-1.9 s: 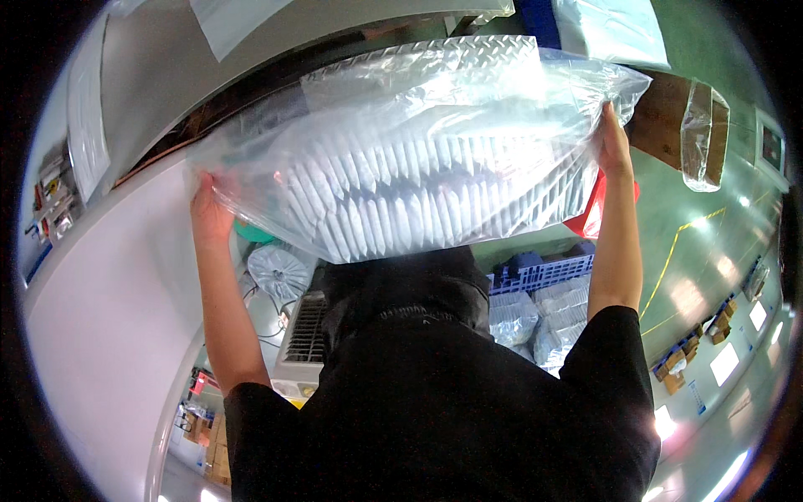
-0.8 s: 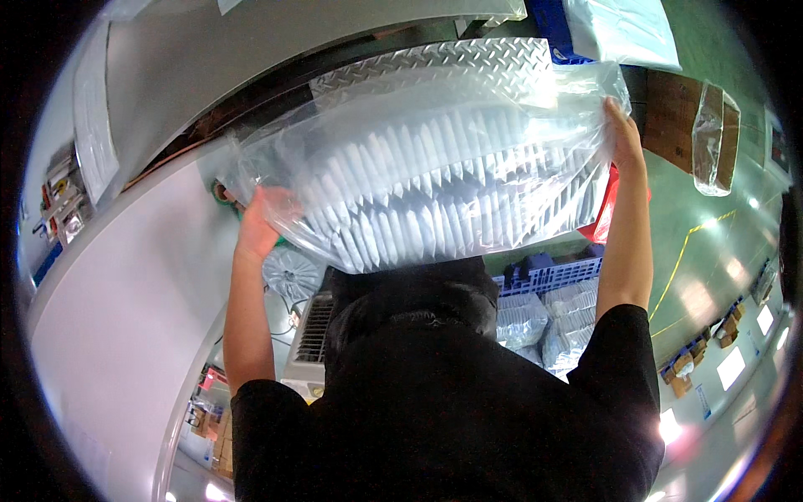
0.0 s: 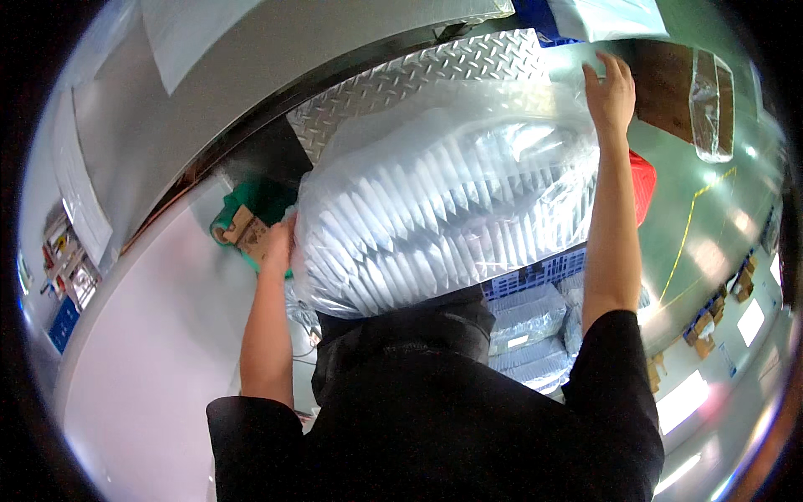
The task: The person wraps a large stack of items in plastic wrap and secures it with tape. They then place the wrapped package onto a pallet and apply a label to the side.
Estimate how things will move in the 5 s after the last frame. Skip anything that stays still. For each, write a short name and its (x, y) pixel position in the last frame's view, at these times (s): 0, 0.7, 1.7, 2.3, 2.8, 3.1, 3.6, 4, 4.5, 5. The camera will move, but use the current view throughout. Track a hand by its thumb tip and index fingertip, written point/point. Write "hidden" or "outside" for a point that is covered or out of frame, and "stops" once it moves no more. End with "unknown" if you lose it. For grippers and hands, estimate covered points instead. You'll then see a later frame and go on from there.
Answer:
clear plastic bag of stacked white pouches: (439, 203) (440, 211) (459, 180) (445, 172) (439, 149) (424, 136) (417, 186) (452, 212) (434, 183) (434, 183)
orange and blue tape dispenser with tape roll: hidden hidden hidden (380, 429) (380, 429) (386, 428) (430, 439) (506, 309) (429, 271) (436, 240)
left hand: (292, 210)/(301, 220) (366, 141)/(364, 130) (413, 116)/(407, 128) (429, 137)/(419, 131) (459, 117)/(445, 106) (446, 93)/(432, 83) (398, 135)/(396, 131) (415, 147)/(415, 147) (444, 229)/(462, 228) (429, 128)/(437, 135)
right hand: (573, 74)/(588, 61) (420, 138)/(449, 136) (504, 254)/(471, 228) (414, 332)/(409, 325) (354, 422)/(348, 422) (368, 419)/(358, 413) (416, 434)/(419, 428) (493, 323)/(529, 326) (438, 300)/(466, 286) (439, 287)/(459, 256)

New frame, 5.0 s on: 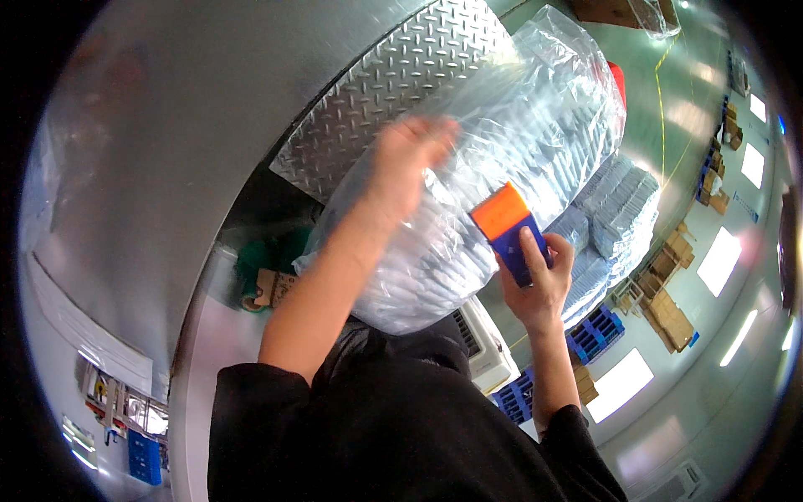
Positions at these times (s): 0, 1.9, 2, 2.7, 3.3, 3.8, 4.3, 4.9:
clear plastic bag of stacked white pouches: (470, 176) (476, 186) (477, 191) (449, 180) (481, 183) (482, 170) stops
orange and blue tape dispenser with tape roll: (512, 232) (535, 229) (542, 241) (514, 218) (553, 218) (606, 219) (575, 121) (559, 116)
left hand: (442, 126)/(450, 130) (419, 189)/(410, 140) (417, 189)/(408, 140) (377, 106)/(389, 135) (417, 123)/(410, 140) (562, 158)/(558, 138) (492, 39)/(494, 49) (484, 73)/(477, 75)
right hand: (507, 264)/(522, 232) (523, 261)/(528, 230) (527, 267)/(533, 239) (480, 222)/(479, 218) (489, 224)/(489, 214) (590, 239)/(613, 217) (563, 158)/(579, 118) (559, 146)/(562, 113)

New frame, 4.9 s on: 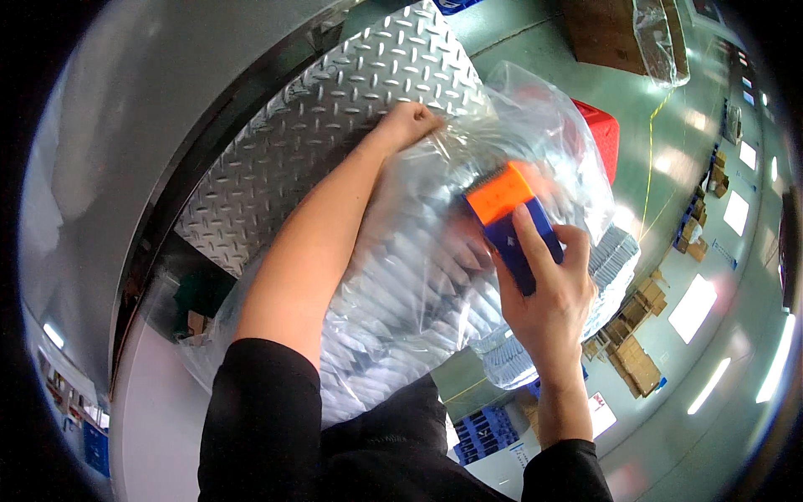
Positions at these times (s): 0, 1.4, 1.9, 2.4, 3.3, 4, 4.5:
clear plastic bag of stacked white pouches: (427, 251) (381, 230) (389, 230) (377, 288) (377, 288) (377, 288) (385, 294)
orange and blue tape dispenser with tape roll: (513, 223) (479, 239) (469, 249) (482, 437) (287, 418) (288, 386) (306, 405)
left hand: (439, 122)/(431, 123) (393, 200)/(378, 143) (407, 187)/(394, 128) (372, 440)/(382, 412) (187, 229)/(194, 238) (257, 258)/(260, 246) (274, 376)/(241, 308)
right hand: (507, 262)/(522, 214) (482, 261)/(485, 241) (473, 260)/(475, 238) (474, 475)/(505, 399) (302, 437)/(285, 421) (302, 408)/(284, 386) (320, 425)/(307, 405)

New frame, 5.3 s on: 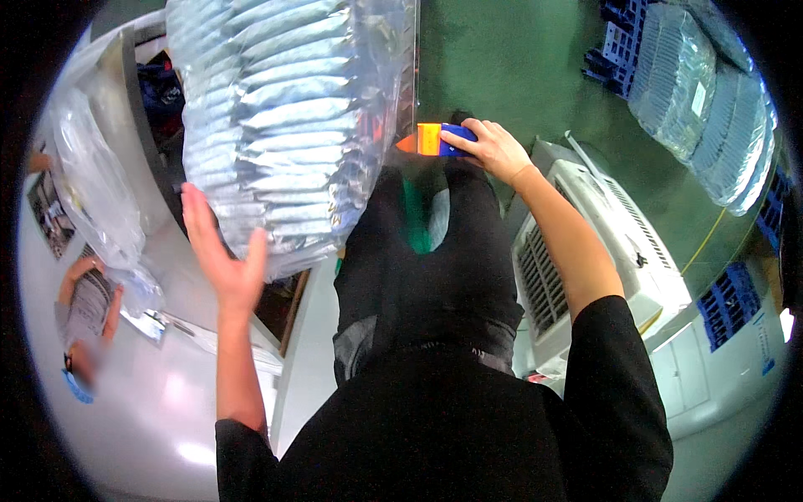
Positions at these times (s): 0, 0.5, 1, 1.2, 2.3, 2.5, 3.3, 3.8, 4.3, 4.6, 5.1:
orange and blue tape dispenser with tape roll: (439, 139) (406, 135) (519, 195) (588, 244) (93, 49) hidden hidden hidden (507, 32) (482, 119) (413, 251)
left hand: (259, 229)/(207, 186) (370, 197)/(379, 159) (374, 168)/(377, 149) (428, 202)/(425, 182) (141, 54)/(161, 34) (127, 65)/(138, 57) outside/(206, 20) outside outside (451, 217)/(435, 203) (409, 269)/(397, 254)
right hand: (467, 152)/(442, 133) (428, 147)/(404, 132) (547, 194)/(511, 162) (629, 244)/(569, 221) unknown

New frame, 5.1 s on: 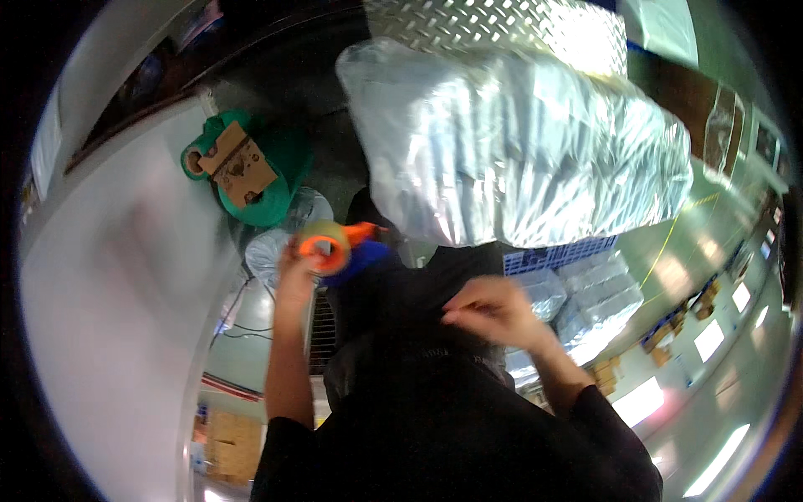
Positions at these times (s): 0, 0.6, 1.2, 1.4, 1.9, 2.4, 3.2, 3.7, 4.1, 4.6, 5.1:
clear plastic bag of stacked white pouches: (514, 148) (513, 171) (504, 159) (504, 159) (555, 165) (523, 185) (586, 161) (549, 112) (531, 162) (531, 162) (516, 168)
orange and blue tape dispenser with tape roll: (336, 251) (225, 134) (391, 68) (443, 64) (587, 27) (664, 121) (664, 163) (567, 255) (446, 272) (351, 250) (276, 125)
left hand: (319, 260)/(313, 233) (193, 113)/(194, 82) outside (432, 46)/outside (381, 160)/(329, 103) (324, 159)/(293, 120) (611, 211)/(637, 203) (665, 173)/(689, 158) (463, 326)/(448, 313) (330, 252)/(325, 234) (258, 103)/(254, 91)
right hand: (452, 308)/(455, 296) (396, 151)/(416, 134) (391, 72)/(348, 61) (437, 90)/(379, 70) (597, 42)/(540, 12) (670, 130)/(650, 97) (673, 165)/(660, 143) (573, 262)/(568, 243) (433, 271)/(438, 253) (408, 313)/(410, 293) (457, 215)/(473, 171)

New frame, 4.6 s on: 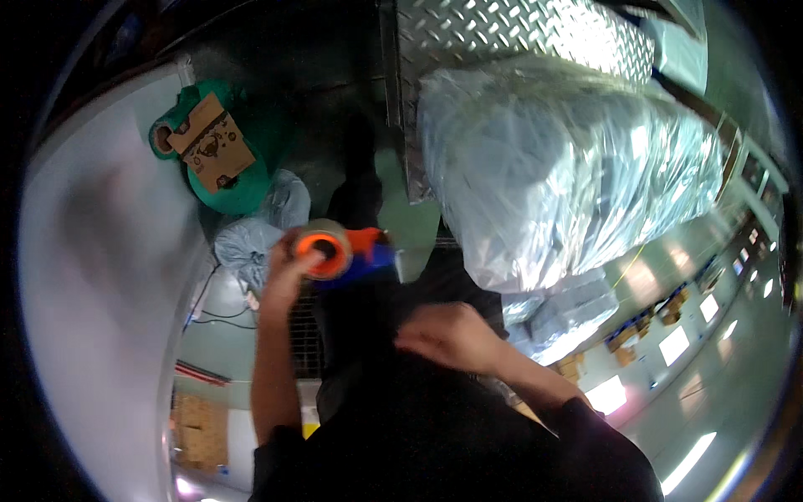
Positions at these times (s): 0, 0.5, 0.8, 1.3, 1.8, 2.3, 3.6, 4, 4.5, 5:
clear plastic bag of stacked white pouches: (558, 169) (548, 184) (553, 170) (605, 144) (621, 157) (588, 183) (517, 99) (619, 211) (627, 196) (628, 201)
orange and blue tape dispenser with tape roll: (340, 254) (263, 100) (463, 78) (494, 85) (639, 66) (676, 129) (533, 237) (554, 258) (569, 228) (541, 254)
left hand: (317, 256)/(310, 233) (244, 71)/(241, 57) (505, 65)/(500, 25) (615, 170)/(575, 86) (577, 213)/(551, 143) (513, 198)/(505, 131) (510, 62)/(493, 24) (562, 282)/(565, 269) (595, 247)/(633, 224) (596, 248)/(634, 225)
right hand: (414, 335)/(416, 312) (498, 239)/(514, 186) (468, 241)/(454, 206) (501, 89)/(455, 73) (645, 69)/(620, 41) (682, 131)/(667, 109) (539, 244)/(540, 230) (555, 262)/(564, 249) (574, 234)/(564, 210) (548, 261)/(538, 232)

